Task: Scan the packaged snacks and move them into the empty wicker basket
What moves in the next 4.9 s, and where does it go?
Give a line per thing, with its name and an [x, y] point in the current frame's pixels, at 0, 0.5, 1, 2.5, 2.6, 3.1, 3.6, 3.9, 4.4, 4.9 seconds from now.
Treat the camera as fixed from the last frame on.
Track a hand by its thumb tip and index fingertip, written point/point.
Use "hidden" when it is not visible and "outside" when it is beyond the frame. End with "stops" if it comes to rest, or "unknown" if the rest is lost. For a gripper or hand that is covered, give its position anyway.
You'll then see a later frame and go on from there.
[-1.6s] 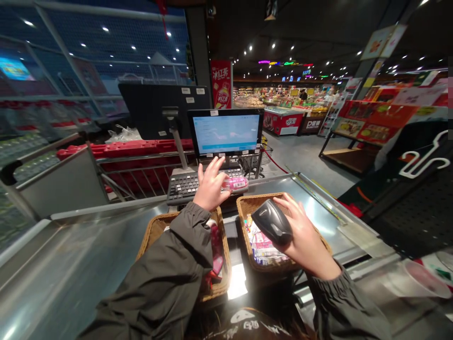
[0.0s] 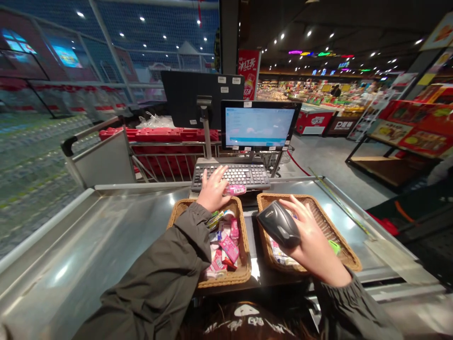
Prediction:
black handheld barcode scanner: [279, 224] [258, 225] [258, 225] [378, 229] [377, 228] [361, 222] [328, 225] [313, 228] [299, 233] [286, 234]
small pink candy packet: [235, 190] [214, 214] hidden hidden hidden hidden hidden hidden hidden hidden
pink candy tube with green tip: hidden hidden hidden hidden [305, 233] [301, 204] [276, 193] [267, 193] [253, 192] [238, 193]
left hand: [230, 195]/[229, 190] [212, 221]/[208, 217] [216, 226]/[216, 218] [300, 236]/[299, 231] [297, 229]/[296, 224] [284, 197]/[284, 197] [256, 191]/[260, 193] [246, 191]/[250, 194] [232, 192]/[236, 193] [219, 192]/[220, 193]
right hand: [282, 237]/[275, 215] [262, 238]/[255, 218] [262, 239]/[255, 217] [372, 243]/[374, 221] [371, 240]/[374, 220] [358, 236]/[357, 219] [332, 237]/[325, 216] [316, 242]/[310, 216] [304, 244]/[295, 223] [290, 244]/[280, 224]

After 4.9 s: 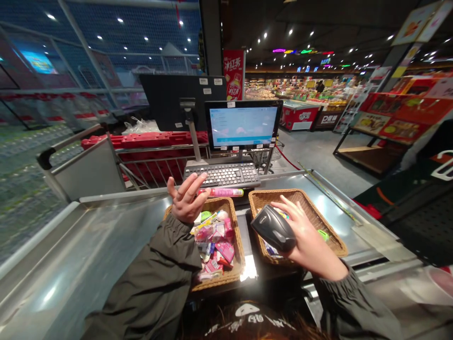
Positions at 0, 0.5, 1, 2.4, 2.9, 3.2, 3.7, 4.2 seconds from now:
black handheld barcode scanner: [273, 229] [267, 229] [262, 229] [336, 222] [344, 216] [342, 215] [333, 212] [276, 224]
pink candy tube with green tip: [225, 193] [217, 195] [206, 208] [207, 217] stops
pale pink and white wrapped candy: hidden hidden hidden hidden hidden hidden [290, 200] [245, 184]
left hand: [206, 194]/[208, 195] [201, 196]/[204, 198] [192, 206]/[195, 210] [278, 248]/[280, 237] [278, 251]/[283, 242] [279, 249]/[285, 241] [278, 206]/[280, 197] [233, 192]/[235, 183]
right hand: [278, 238]/[268, 220] [272, 240]/[261, 219] [266, 242]/[258, 221] [335, 235]/[331, 217] [343, 230]/[340, 213] [341, 229]/[338, 210] [333, 224]/[329, 207] [281, 235]/[272, 216]

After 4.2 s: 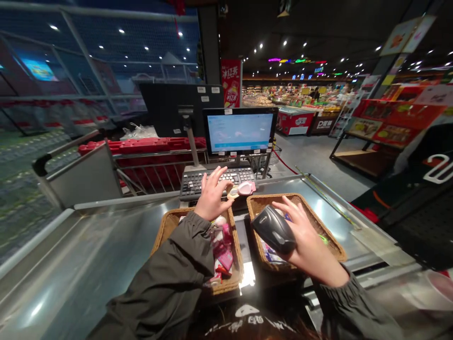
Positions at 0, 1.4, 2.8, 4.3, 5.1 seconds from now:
black handheld barcode scanner: [273, 230] [249, 240] [261, 249] [347, 216] [344, 216]
pale pink and white wrapped candy: [243, 189] [223, 195] hidden hidden hidden
left hand: [231, 198]/[232, 188] [212, 204]/[214, 194] [208, 275]/[216, 264] [288, 253]/[288, 250] [278, 203]/[278, 207]
right hand: [279, 240]/[270, 221] [254, 252]/[245, 227] [261, 268]/[257, 239] [344, 228]/[342, 212] [342, 228]/[340, 213]

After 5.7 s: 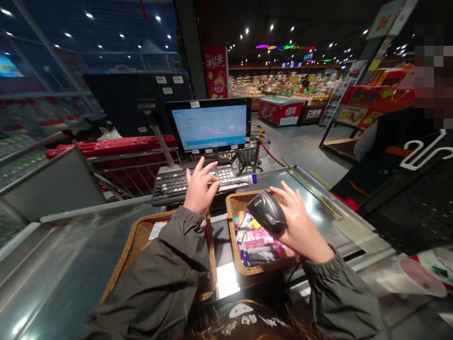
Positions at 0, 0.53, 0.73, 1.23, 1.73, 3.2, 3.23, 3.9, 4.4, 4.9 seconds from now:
black handheld barcode scanner: [267, 212] [242, 219] [236, 223] [234, 231] [238, 237] [323, 220] [325, 220] [319, 214] [317, 212] [307, 214]
white stick snack with blue end: [238, 180] [212, 185] [207, 188] [196, 196] [189, 237] stops
bright pink snack pouch: hidden hidden hidden hidden hidden [258, 236] [258, 236] [258, 236] [268, 219] [270, 191]
left hand: [217, 183]/[218, 189] [192, 189]/[192, 195] [186, 191]/[187, 197] [173, 198]/[174, 205] [175, 238]/[179, 239] [255, 231]/[254, 230] [255, 232]/[254, 230] [253, 237]/[254, 237] [262, 209]/[262, 213] [262, 183]/[261, 188]
right hand: [271, 222]/[266, 205] [247, 229]/[241, 211] [241, 234]/[235, 214] [239, 244]/[233, 223] [242, 250]/[236, 227] [321, 232]/[320, 212] [321, 232]/[321, 211] [316, 224]/[316, 208] [315, 224]/[315, 209] [309, 225]/[303, 206]

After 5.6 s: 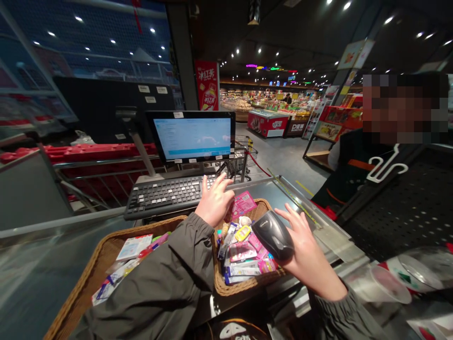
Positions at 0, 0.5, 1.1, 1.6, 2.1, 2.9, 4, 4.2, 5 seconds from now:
black handheld barcode scanner: [273, 235] [265, 241] [235, 250] [200, 254] [224, 241] [286, 229] [285, 226] [271, 234] [230, 253]
bright pink snack pouch: [243, 205] [233, 206] [197, 221] [165, 275] [171, 299] stops
small square pink candy pack: hidden hidden hidden hidden hidden [248, 250] [249, 213] [237, 203] [198, 213]
left hand: [231, 197]/[231, 201] [222, 199]/[222, 204] [184, 212]/[185, 216] [155, 267]/[155, 272] [169, 265]/[171, 261] [240, 263]/[241, 244] [240, 215]/[243, 207] [227, 203]/[231, 197] [192, 215]/[196, 202]
right hand: [277, 246]/[269, 227] [269, 253]/[260, 231] [242, 262]/[231, 235] [203, 270]/[197, 247] [223, 260]/[222, 233] [285, 242]/[284, 224] [285, 238]/[282, 219] [273, 245]/[269, 224] [236, 267]/[228, 239]

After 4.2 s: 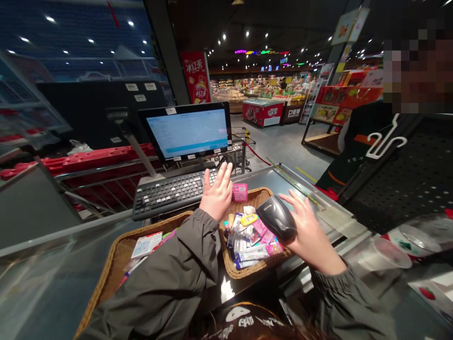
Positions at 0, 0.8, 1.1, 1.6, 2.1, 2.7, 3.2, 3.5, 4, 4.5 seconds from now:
black handheld barcode scanner: [276, 218] [238, 239] [229, 239] [220, 244] [208, 248] [185, 260] [212, 242] [268, 227] [287, 216] [286, 207]
small square pink candy pack: [240, 193] [203, 206] [193, 209] [180, 213] [158, 225] [118, 313] [118, 313] hidden hidden hidden
left hand: [230, 194]/[234, 188] [197, 209]/[200, 197] [189, 210]/[193, 198] [178, 213]/[183, 200] [164, 232]/[164, 214] [147, 309]/[140, 285] [149, 270]/[147, 255] [206, 246]/[203, 233] [242, 231]/[248, 216] [249, 218]/[250, 217]
right hand: [279, 229]/[273, 209] [245, 251]/[235, 227] [237, 255]/[228, 232] [228, 258]/[218, 236] [214, 268]/[204, 242] [190, 278]/[183, 253] [215, 262]/[211, 234] [266, 244]/[265, 219] [290, 230]/[285, 211] [286, 217]/[284, 201]

